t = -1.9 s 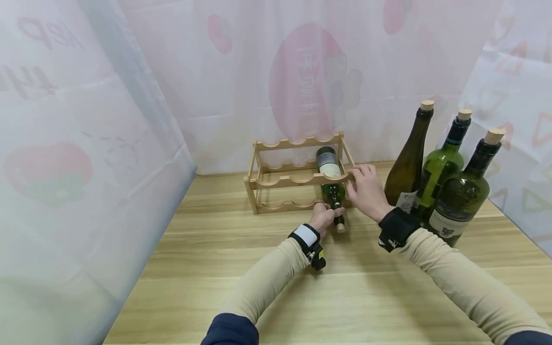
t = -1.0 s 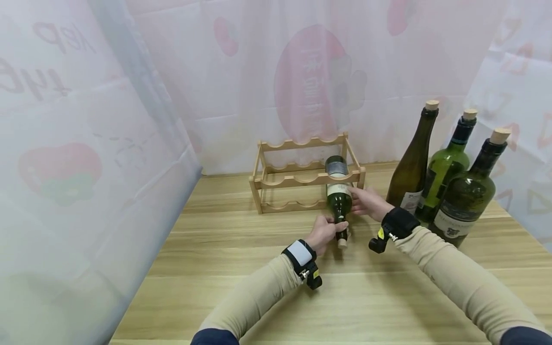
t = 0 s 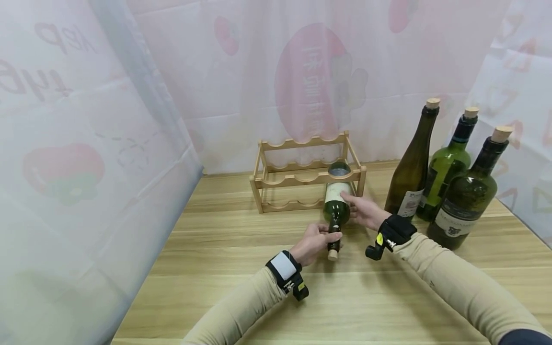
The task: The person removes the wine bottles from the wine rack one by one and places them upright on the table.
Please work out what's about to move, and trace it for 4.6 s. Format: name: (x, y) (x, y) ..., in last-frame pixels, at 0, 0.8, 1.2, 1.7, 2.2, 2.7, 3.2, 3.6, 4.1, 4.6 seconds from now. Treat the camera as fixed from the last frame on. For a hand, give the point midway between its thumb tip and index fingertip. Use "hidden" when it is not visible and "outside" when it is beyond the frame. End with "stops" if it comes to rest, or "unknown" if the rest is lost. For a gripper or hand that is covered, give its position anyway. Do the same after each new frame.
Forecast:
green wine bottle with gray and cream label: (337, 201) (331, 211) (329, 213) (327, 214) (324, 214) (326, 216) (329, 214) (327, 211) (327, 212) (332, 207)
left hand: (332, 233) (322, 244) (318, 249) (313, 249) (309, 246) (310, 243) (310, 238) (309, 233) (309, 227) (303, 211)
right hand: (332, 197) (328, 206) (327, 210) (324, 211) (324, 209) (325, 211) (327, 211) (323, 212) (301, 223) (307, 209)

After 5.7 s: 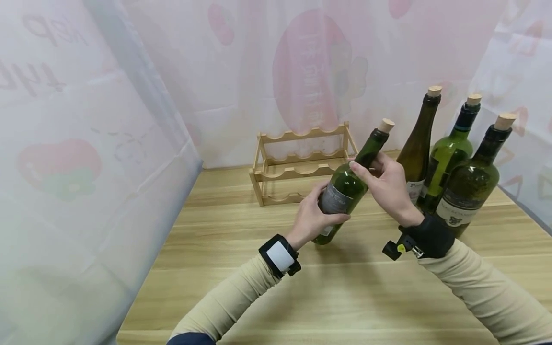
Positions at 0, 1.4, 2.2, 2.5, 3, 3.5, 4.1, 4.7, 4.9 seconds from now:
green wine bottle with gray and cream label: (345, 190) (369, 188) (383, 185) (387, 184) (394, 184) (401, 183) (410, 180) (418, 180) (419, 180)
left hand: (334, 198) (358, 197) (372, 194) (376, 193) (384, 194) (391, 193) (400, 190) (409, 190) (411, 190)
right hand: (345, 162) (369, 159) (383, 154) (387, 153) (393, 152) (401, 150) (409, 147) (415, 146) (416, 147)

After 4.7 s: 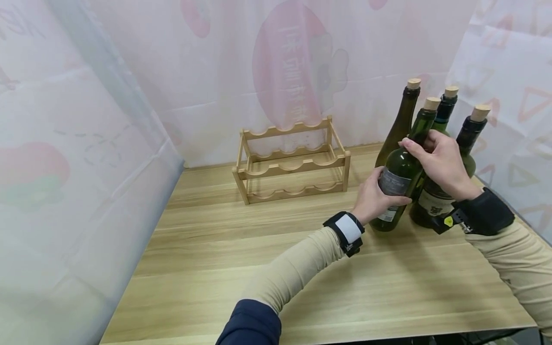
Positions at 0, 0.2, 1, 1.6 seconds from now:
right hand: (397, 140) (397, 141) (399, 148) (403, 152)

